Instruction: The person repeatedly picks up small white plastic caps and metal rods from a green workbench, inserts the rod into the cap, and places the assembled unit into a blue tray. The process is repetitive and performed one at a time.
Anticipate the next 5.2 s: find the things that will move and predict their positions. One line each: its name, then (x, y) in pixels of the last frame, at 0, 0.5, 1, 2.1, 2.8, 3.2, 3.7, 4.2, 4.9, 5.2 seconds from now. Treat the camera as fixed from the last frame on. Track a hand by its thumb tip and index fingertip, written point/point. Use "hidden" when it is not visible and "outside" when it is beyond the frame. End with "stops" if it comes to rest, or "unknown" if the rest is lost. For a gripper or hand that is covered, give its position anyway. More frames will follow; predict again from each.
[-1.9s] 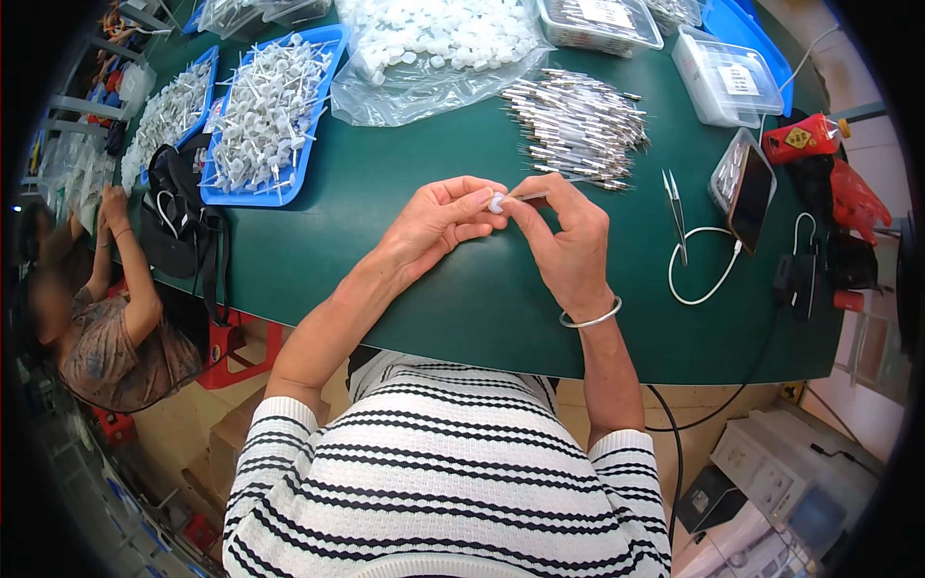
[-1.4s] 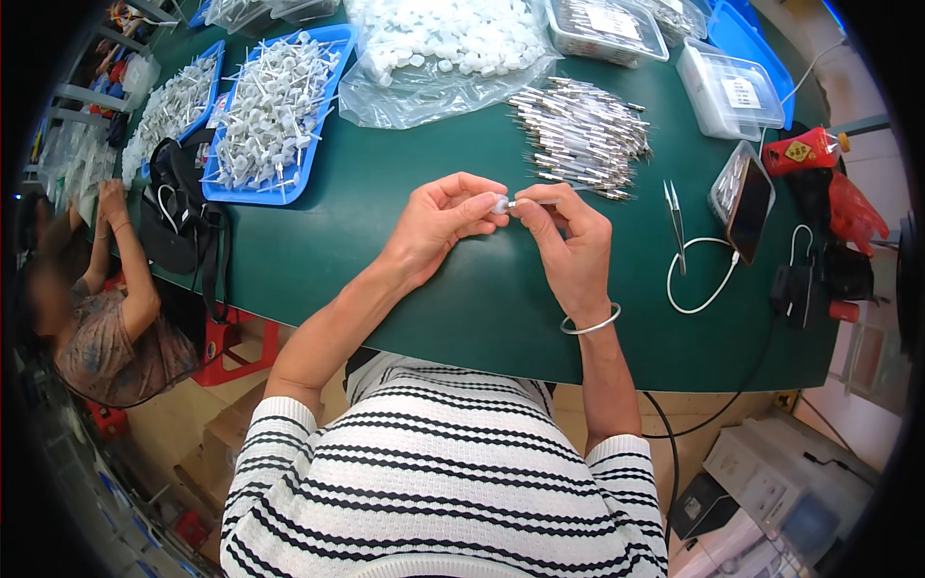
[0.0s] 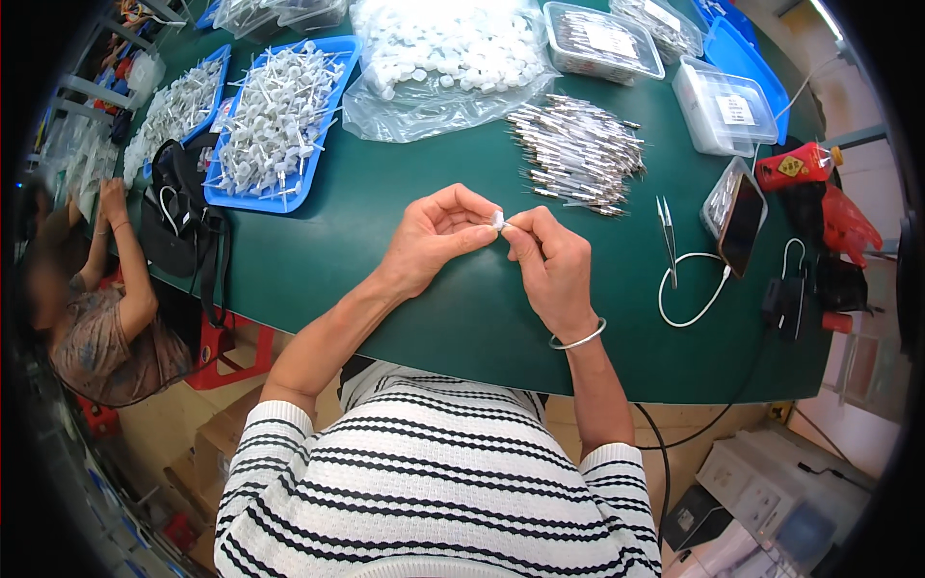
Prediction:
white plastic cap: (497, 220) (507, 225) (507, 229) (506, 249) (507, 258) (506, 267) hidden hidden hidden hidden
thin metal rod: (517, 230) (523, 232) (519, 233) (518, 246) (517, 253) hidden hidden hidden hidden hidden
thin metal rod: hidden hidden hidden hidden hidden hidden (592, 206) (537, 240) (657, 186) (606, 190)
left hand: (489, 232)/(492, 215) (496, 237)/(502, 218) (496, 238)/(504, 223) (495, 239)/(499, 223) (505, 252)/(505, 243) (512, 258)/(506, 260) (266, 101)/(266, 97) (330, 103)/(330, 89) (447, 81)/(441, 75) (486, 169)/(486, 155)
right hand: (509, 227)/(516, 235) (515, 231)/(514, 237) (515, 231)/(506, 237) (515, 248)/(504, 261) (513, 253)/(503, 267) (513, 263)/(498, 276) (613, 214)/(614, 207) (546, 245)/(550, 238) (654, 195)/(651, 182) (606, 199)/(602, 186)

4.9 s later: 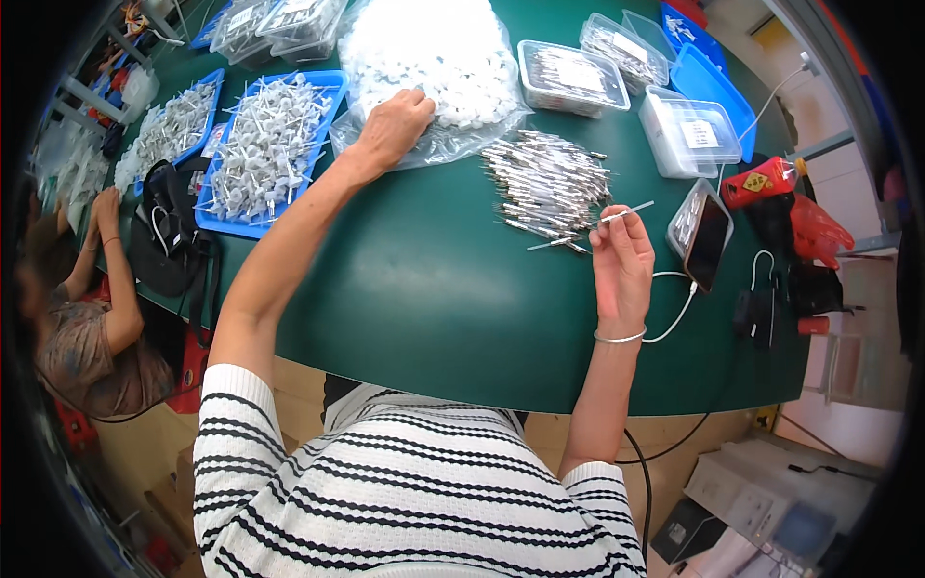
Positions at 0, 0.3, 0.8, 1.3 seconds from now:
white plastic cap: hidden (468, 196) (481, 243) (479, 242)
thin metal rod: (622, 214) (574, 220) (519, 234) (521, 235)
left hand: (429, 118)/(424, 113) (463, 203)/(463, 190) (477, 253)/(488, 232) (470, 243)/(481, 232)
right hand: (619, 222)/(616, 211) (573, 228)/(570, 216) (518, 242)/(516, 227) (517, 239)/(516, 228)

